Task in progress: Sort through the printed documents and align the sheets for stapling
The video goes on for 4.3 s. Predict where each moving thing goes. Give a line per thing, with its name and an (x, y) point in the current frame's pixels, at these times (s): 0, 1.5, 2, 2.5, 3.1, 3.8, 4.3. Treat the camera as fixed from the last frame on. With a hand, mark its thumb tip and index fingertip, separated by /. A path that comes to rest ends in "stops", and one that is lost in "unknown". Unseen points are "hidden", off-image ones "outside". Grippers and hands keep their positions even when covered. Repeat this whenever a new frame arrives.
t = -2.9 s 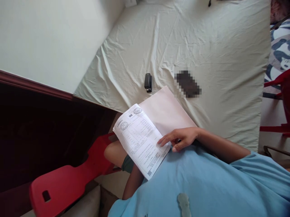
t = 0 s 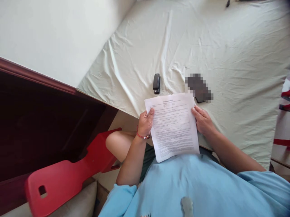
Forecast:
stack of printed white documents: (173, 127) (169, 122) (171, 119) (172, 119) (169, 124) (170, 117) (169, 119)
left hand: (153, 109)/(158, 110) (152, 98)/(153, 100) (155, 96)/(155, 97) (154, 96)/(154, 99) (149, 101)/(150, 105) (149, 113)/(150, 118) (150, 122)/(154, 125)
right hand: (190, 108)/(187, 107) (164, 90)/(164, 95) (165, 86)/(163, 86) (162, 90)/(152, 87) (184, 103)/(185, 93) (186, 101)/(186, 106) (184, 101)/(183, 103)

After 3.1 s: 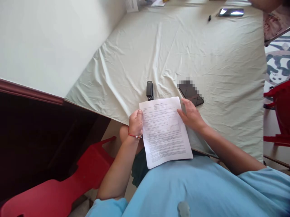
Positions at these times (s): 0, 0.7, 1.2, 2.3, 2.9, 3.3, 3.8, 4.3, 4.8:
stack of printed white documents: (165, 131) (165, 123) (164, 126) (165, 122) (166, 122) (166, 123) (167, 126) stops
left hand: (143, 109)/(144, 113) (143, 121)/(145, 126) (145, 130)/(149, 133) (146, 131)/(149, 137) (146, 129)/(149, 132) (145, 129)/(149, 128) (146, 129)/(149, 132) stops
right hand: (178, 109)/(178, 99) (180, 107)/(180, 112) (178, 107)/(177, 109) (178, 108)/(175, 107) (180, 106)/(177, 109) (180, 106)/(178, 110) (180, 107)/(178, 106) (179, 110)/(175, 109) (179, 109)/(174, 108)

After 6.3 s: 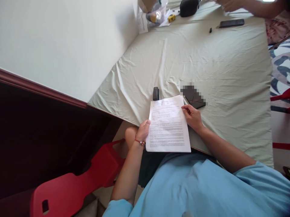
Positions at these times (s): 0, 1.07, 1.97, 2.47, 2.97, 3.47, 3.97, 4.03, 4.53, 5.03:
right hand: (184, 109)/(181, 109) (160, 102)/(153, 100) (184, 115)/(180, 114) (184, 116)/(180, 115) (184, 116)/(180, 115) (184, 115)/(180, 114) (185, 115)/(181, 114) (185, 115)/(181, 114) stops

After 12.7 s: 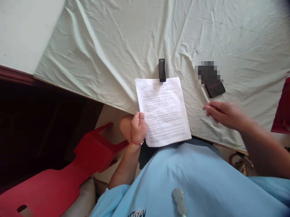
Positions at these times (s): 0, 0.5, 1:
stack of printed white documents: (163, 112) (170, 112) (176, 111)
left hand: (143, 112)/(143, 121) (151, 118)/(153, 124) (157, 116)/(157, 123)
right hand: (205, 103)/(205, 107) (191, 96)/(189, 99) (192, 100)/(192, 101)

